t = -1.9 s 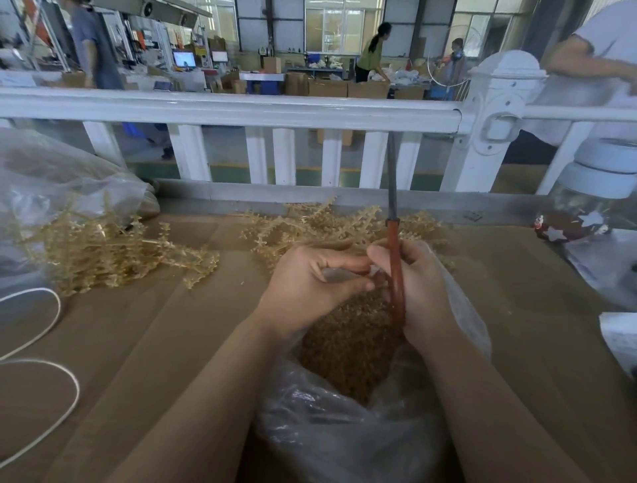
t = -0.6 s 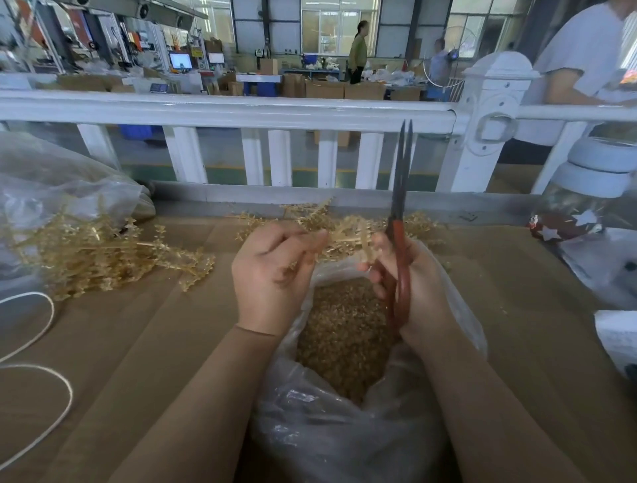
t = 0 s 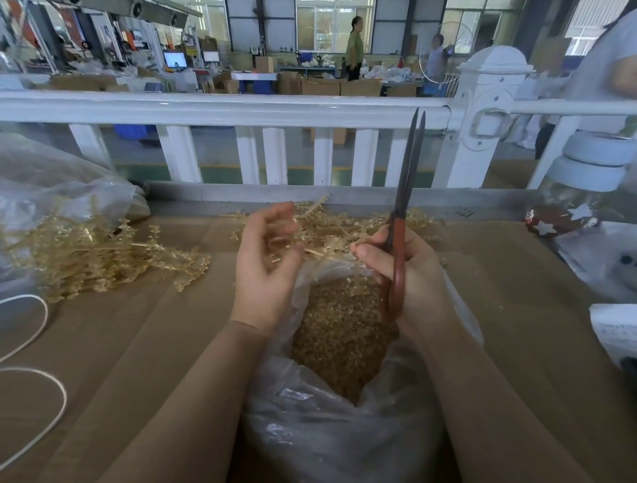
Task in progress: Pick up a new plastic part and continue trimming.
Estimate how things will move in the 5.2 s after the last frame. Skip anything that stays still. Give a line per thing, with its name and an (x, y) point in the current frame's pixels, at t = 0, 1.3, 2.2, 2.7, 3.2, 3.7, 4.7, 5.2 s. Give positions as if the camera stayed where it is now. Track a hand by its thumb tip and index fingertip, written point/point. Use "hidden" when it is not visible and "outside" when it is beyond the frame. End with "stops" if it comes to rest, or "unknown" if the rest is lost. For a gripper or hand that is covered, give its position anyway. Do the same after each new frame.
red-handled scissors: (397, 221) (376, 225) (349, 255) (345, 257) stops
golden plastic sprig: (326, 249) (325, 250) (287, 233) (286, 235) (288, 239) (290, 245) (290, 239) (290, 239)
left hand: (300, 241)/(294, 209) (344, 266)/(338, 259) (308, 243)/(306, 246) (308, 245)/(307, 253) (304, 247)/(303, 251) (307, 250)/(304, 258) (304, 243)/(306, 232) (303, 243)/(309, 234)
right hand: (357, 252)/(371, 244) (345, 255)/(353, 250) (322, 280)/(353, 256) (323, 282)/(355, 263) (321, 283)/(358, 272) stops

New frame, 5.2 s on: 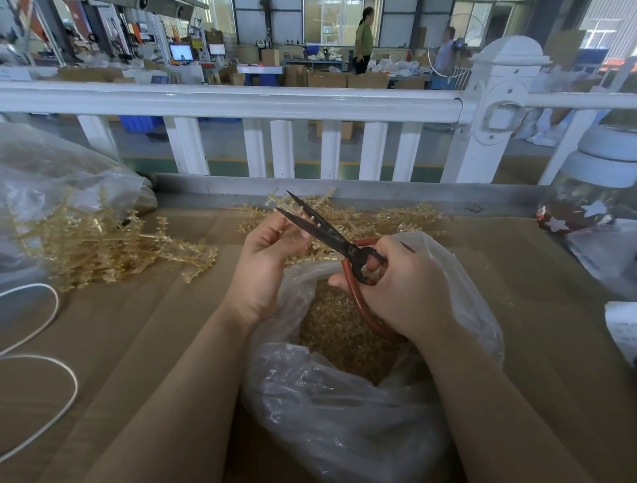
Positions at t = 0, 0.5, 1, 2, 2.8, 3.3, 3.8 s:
golden plastic sprig: (299, 231) (300, 235) (300, 239) (301, 244) (303, 249) (303, 256) (304, 259)
left hand: (311, 235)/(318, 227) (321, 240)/(326, 231) (307, 235)/(316, 231) (316, 242)/(323, 234) (317, 250)/(319, 240) (310, 235)/(315, 231) (311, 246)/(319, 240)

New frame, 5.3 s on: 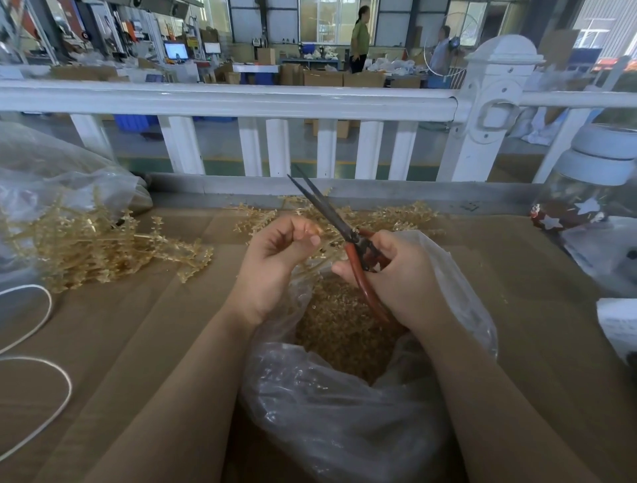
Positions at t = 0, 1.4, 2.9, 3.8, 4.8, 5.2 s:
red-handled scissors: (355, 242) (397, 217) (349, 250) stops
golden plastic sprig: (318, 251) (345, 235) (289, 226) (281, 224) (286, 226) (286, 226)
left hand: (320, 240)/(320, 240) (336, 267)/(341, 256) (308, 237)/(308, 232) (307, 237)/(302, 232) (316, 239)/(313, 236) (308, 239)/(309, 235)
right hand: (327, 265)/(351, 259) (365, 240)/(370, 238) (325, 274)/(357, 259) (327, 268)/(366, 259) stops

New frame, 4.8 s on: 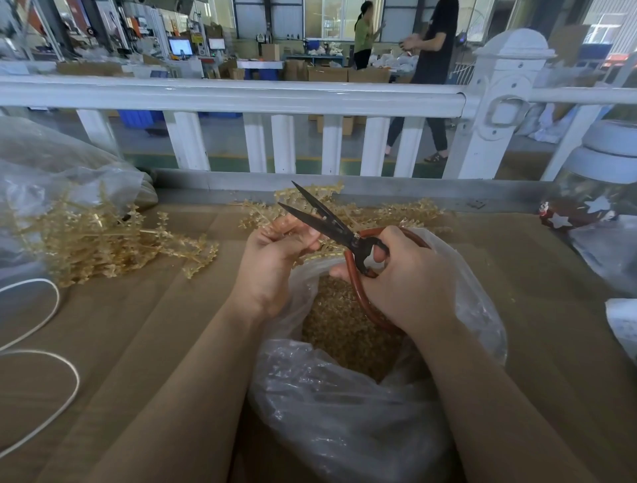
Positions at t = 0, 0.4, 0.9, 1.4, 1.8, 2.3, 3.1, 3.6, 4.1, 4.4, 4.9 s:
golden plastic sprig: (295, 221) (294, 222) (296, 222) (294, 221) (295, 221) (293, 223) (305, 226) (306, 229) stops
left hand: (324, 235)/(321, 232) (316, 235)/(317, 231) (320, 237)/(322, 228) (325, 236)/(321, 229) (311, 224)/(317, 230) (313, 229)/(312, 225) (329, 239)/(324, 240) (325, 239)/(326, 237) (329, 242)/(324, 232) (333, 244)/(324, 233) (330, 248)/(325, 229)

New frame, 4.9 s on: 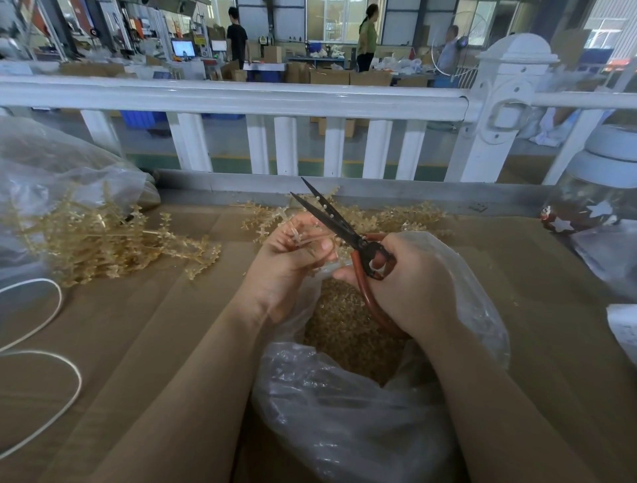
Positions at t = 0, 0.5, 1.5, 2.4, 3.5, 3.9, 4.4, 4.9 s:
red-handled scissors: (362, 245) (359, 250) (361, 248) (359, 248) (366, 237) (395, 218) (397, 216) (366, 241)
golden plastic sprig: (312, 232) (312, 252) (319, 256) (318, 258) (334, 253) (351, 240) (341, 224) (314, 208)
left hand: (333, 250)/(328, 232) (313, 235)/(318, 232) (320, 236)/(323, 233) (322, 239)/(329, 228) (329, 238)/(333, 232) (347, 242)/(332, 229) (333, 241)/(334, 245) (320, 234)/(317, 223)
right hand: (339, 267)/(372, 261) (333, 279)/(365, 264) (336, 269)/(373, 258) (334, 271)/(370, 258) (340, 262)/(354, 252) (358, 247)/(374, 241) (360, 240)/(377, 236) (337, 264)/(365, 250)

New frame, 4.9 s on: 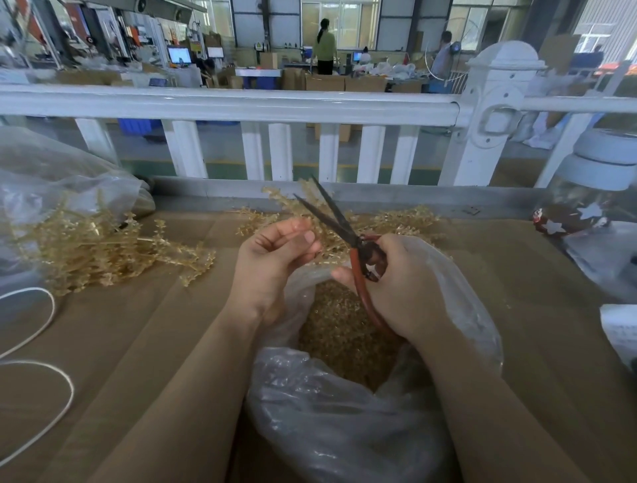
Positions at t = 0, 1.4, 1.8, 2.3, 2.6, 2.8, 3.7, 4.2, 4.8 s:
red-handled scissors: (359, 246) (349, 254) (350, 255) (349, 254) (350, 253) (351, 256) (358, 240) (357, 240) (354, 248)
golden plastic sprig: (307, 213) (304, 220) (309, 223) (312, 221) (312, 218) (314, 224) (328, 235) (330, 227) (321, 223)
left hand: (313, 239)/(310, 228) (304, 238)/(308, 233) (311, 247)/(318, 246) (312, 244)/(317, 244) (314, 242)/(317, 238) (312, 242)/(314, 240) (342, 260)/(344, 254) (327, 244)/(328, 250) (313, 237)/(314, 251)
right hand: (330, 269)/(359, 254) (326, 277)/(366, 266) (324, 275)/(361, 257) (326, 271)/(360, 260) (322, 276)/(355, 273) (326, 278)/(350, 274) (338, 259)/(338, 258) (341, 253)/(351, 261) (331, 266)/(363, 252)

